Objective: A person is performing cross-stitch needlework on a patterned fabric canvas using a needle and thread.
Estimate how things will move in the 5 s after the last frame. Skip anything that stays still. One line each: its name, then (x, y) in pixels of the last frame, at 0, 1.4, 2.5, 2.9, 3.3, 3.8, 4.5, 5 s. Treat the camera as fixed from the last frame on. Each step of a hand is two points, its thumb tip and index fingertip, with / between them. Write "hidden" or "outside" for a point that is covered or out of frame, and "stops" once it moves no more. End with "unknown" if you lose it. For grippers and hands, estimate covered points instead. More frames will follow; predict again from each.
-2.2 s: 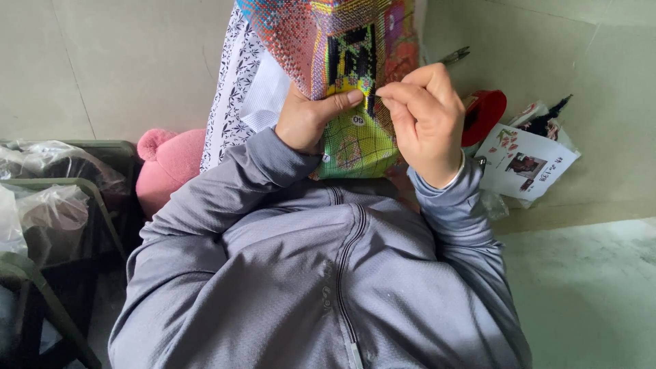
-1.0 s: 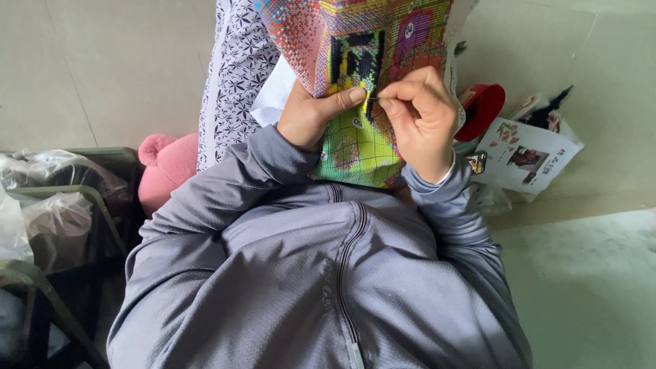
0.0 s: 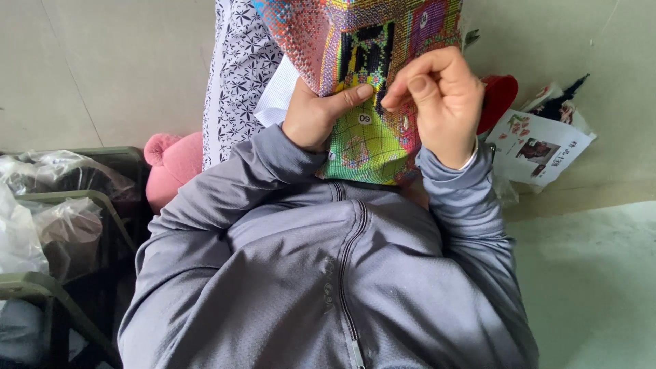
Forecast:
sewing needle with black thread: (395, 97) (381, 89) (379, 92) (380, 93) (392, 93) (408, 95) (389, 88) (390, 92)
right hand: (412, 77)/(410, 73) (401, 101)/(390, 86) (392, 90)/(387, 90) (391, 92)/(388, 90) (431, 75)/(437, 58) (410, 95)/(421, 79) (396, 96)/(405, 85) (382, 92)/(377, 87)

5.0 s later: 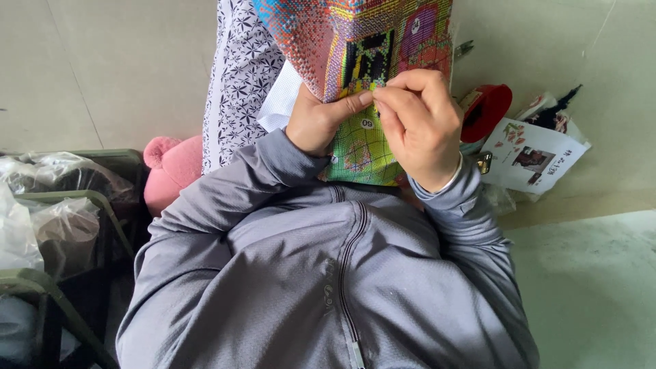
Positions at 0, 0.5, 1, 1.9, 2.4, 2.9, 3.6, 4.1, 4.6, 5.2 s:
right hand: (383, 96)/(378, 90) (386, 85)/(388, 85) (407, 93)/(410, 94) (402, 105)/(392, 90) (400, 98)/(392, 90) (396, 93)/(390, 92) (396, 103)/(404, 75) (410, 99)/(413, 85) (387, 99)/(378, 90) (395, 83)/(401, 87)

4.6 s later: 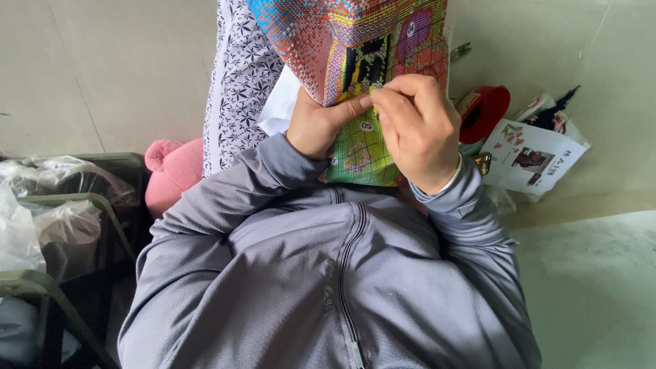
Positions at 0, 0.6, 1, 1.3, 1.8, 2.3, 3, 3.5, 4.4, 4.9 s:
right hand: (384, 100)/(374, 91) (392, 84)/(397, 87) (398, 91)/(404, 95) (396, 99)/(395, 91) (399, 105)/(390, 91) (400, 110)/(388, 92) (397, 97)/(391, 93) (395, 95)/(392, 94) (397, 110)/(409, 76) (398, 92)/(403, 87)

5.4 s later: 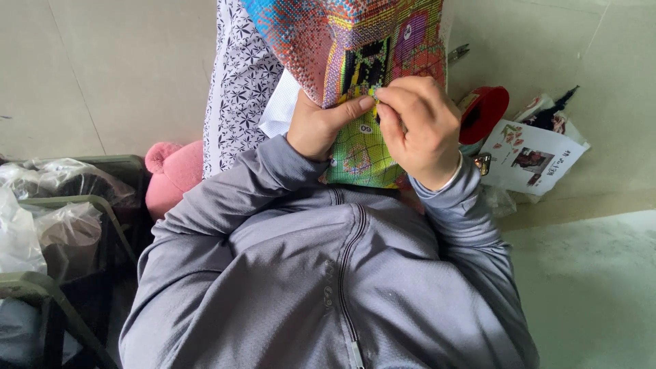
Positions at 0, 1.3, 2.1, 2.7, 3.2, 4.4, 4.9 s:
right hand: (382, 101)/(381, 90) (395, 89)/(406, 86) (393, 104)/(391, 93) (394, 112)/(387, 96) (396, 112)/(387, 97) (393, 97)/(403, 79) (392, 94)/(401, 73)

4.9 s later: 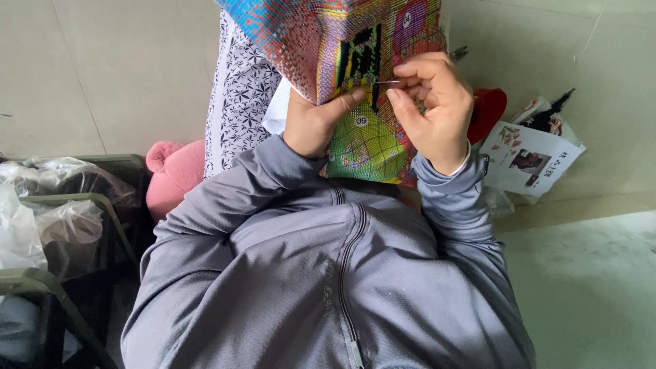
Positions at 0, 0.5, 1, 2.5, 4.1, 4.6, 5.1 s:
colorful printed cross-stitch canvas: (354, 64) (356, 67) (354, 67) (355, 68) (382, 116) (352, 108) (378, 97)
left hand: (361, 97)/(356, 68) (364, 104)/(354, 69) (364, 106)/(356, 69) (363, 109)/(356, 74) (318, 31)/(308, 31) (266, 22)/outside (310, 79)/(310, 54)
right hand: (392, 92)/(401, 72) (399, 98)/(405, 79) (400, 97)/(403, 87) (402, 100)/(405, 88) (393, 210)/(353, 205) (343, 208)/(328, 193) (335, 204)/(322, 192)

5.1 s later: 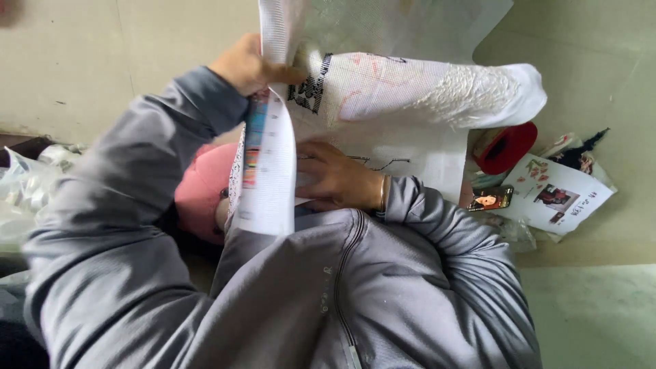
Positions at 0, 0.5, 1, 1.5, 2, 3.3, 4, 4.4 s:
colorful printed cross-stitch canvas: (359, 103) (356, 97) (341, 98) stops
sewing needle with black thread: hidden hidden (330, 84) (348, 81) (345, 84) (340, 85) (343, 87) (338, 98)
left hand: (294, 81)/(298, 60) (320, 93)/(323, 69) (322, 94)/(320, 78) (322, 98)/(320, 79) (322, 100)/(322, 84) (323, 100)/(323, 85) (322, 95)/(324, 82) (320, 92)/(322, 87)
right hand: (311, 205)/(298, 191) (365, 92)/(366, 86) (338, 81)/(336, 79) (361, 70)/(364, 70) (359, 74)/(366, 69) (350, 82)/(347, 79) (351, 94)/(360, 84) (343, 104)/(345, 93)

